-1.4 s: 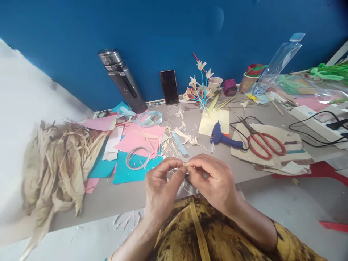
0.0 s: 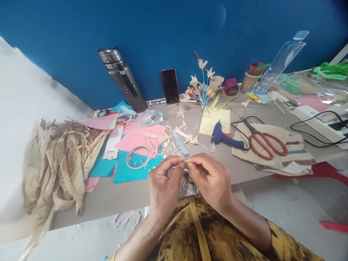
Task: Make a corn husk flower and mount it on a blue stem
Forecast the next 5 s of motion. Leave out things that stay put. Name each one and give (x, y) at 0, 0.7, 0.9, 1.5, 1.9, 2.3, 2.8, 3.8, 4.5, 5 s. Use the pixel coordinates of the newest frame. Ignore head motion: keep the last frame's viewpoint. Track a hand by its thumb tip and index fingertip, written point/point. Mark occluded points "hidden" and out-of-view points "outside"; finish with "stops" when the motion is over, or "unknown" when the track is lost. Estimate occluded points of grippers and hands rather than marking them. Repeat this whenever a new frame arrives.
left hand: (182, 164)/(185, 164) (179, 167)/(182, 172) (178, 168)/(181, 173) (179, 167)/(181, 172) (178, 168)/(181, 173) (177, 171)/(180, 175) (178, 171)/(180, 174) (178, 167)/(181, 171) (178, 167)/(182, 171) (175, 171)/(178, 179)
right hand: (192, 164)/(187, 168) (189, 165)/(183, 169) (188, 166)/(182, 171) (190, 165)/(184, 169) (189, 166)/(183, 170) (189, 167)/(182, 172) (189, 166)/(186, 171) (188, 166)/(182, 170) (189, 166)/(182, 171) (186, 168)/(179, 173)

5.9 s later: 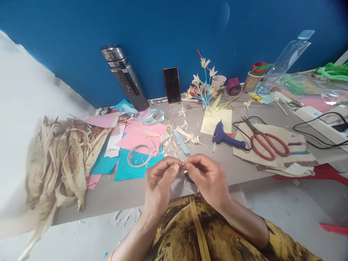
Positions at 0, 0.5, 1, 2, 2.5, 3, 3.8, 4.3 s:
small pale corn husk strip: (181, 165) (181, 166) (184, 161) (187, 159) (185, 163) (186, 169) (182, 169) (182, 168)
left hand: (177, 166)/(182, 170) (178, 168)/(181, 172) (181, 163)/(182, 167) (185, 162)/(188, 168) (185, 165)/(185, 173) (179, 168)/(181, 178) (169, 173)/(171, 185) (179, 174)/(178, 177)
right hand: (188, 166)/(186, 170) (190, 166)/(183, 171) (190, 158)/(190, 165) (194, 158)/(188, 164) (191, 163)/(186, 167) (192, 165)/(188, 163) (183, 168)/(189, 176) (184, 166)/(185, 175)

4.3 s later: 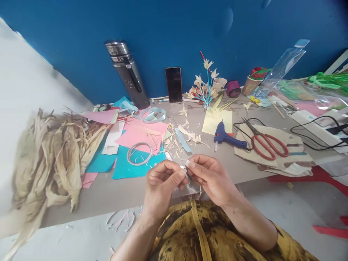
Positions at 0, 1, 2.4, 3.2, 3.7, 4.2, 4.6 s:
small pale corn husk strip: (186, 165) (187, 167) (184, 166) (188, 172) (187, 173) (186, 169) (185, 138)
left hand: (184, 171)/(182, 174) (183, 170)/(186, 174) (173, 166)/(175, 169) (188, 169)/(186, 172) (186, 167)/(186, 172) (188, 164)/(186, 169) (186, 137)/(184, 141)
right hand: (189, 163)/(190, 172) (186, 166)/(191, 167) (188, 163)/(188, 166) (188, 170)/(196, 181) (186, 172)/(195, 184) (186, 167)/(193, 179) (185, 137)/(190, 149)

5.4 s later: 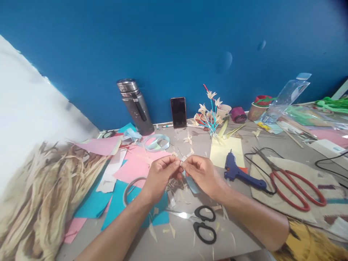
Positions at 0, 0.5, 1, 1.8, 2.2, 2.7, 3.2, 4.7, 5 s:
small pale corn husk strip: (182, 164) (183, 165) (183, 165) (178, 162) (181, 166) (182, 168) (185, 174) (184, 177) (181, 173)
left hand: (183, 161)/(182, 168) (184, 164)/(183, 168) (183, 165)/(183, 168) (176, 162)/(174, 166) (183, 171)/(181, 173) (179, 163)/(177, 169) (185, 168)/(184, 171) (181, 175)/(181, 179) (178, 171)/(178, 176)
right hand: (179, 163)/(186, 174) (183, 164)/(187, 174) (186, 166)/(188, 173) (186, 165)/(185, 167) (184, 167)/(186, 172) (185, 168)/(189, 171) (184, 169)/(189, 178) (181, 171)/(189, 180) (182, 166)/(184, 174)

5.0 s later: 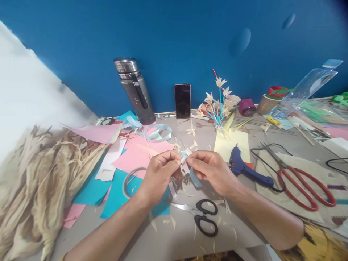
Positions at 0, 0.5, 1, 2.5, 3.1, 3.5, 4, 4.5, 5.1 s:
left hand: (182, 163)/(181, 168) (182, 164)/(181, 169) (184, 168)/(183, 174) (186, 166)/(186, 172) stops
right hand: (186, 159)/(188, 167) (190, 163)/(186, 169) stops

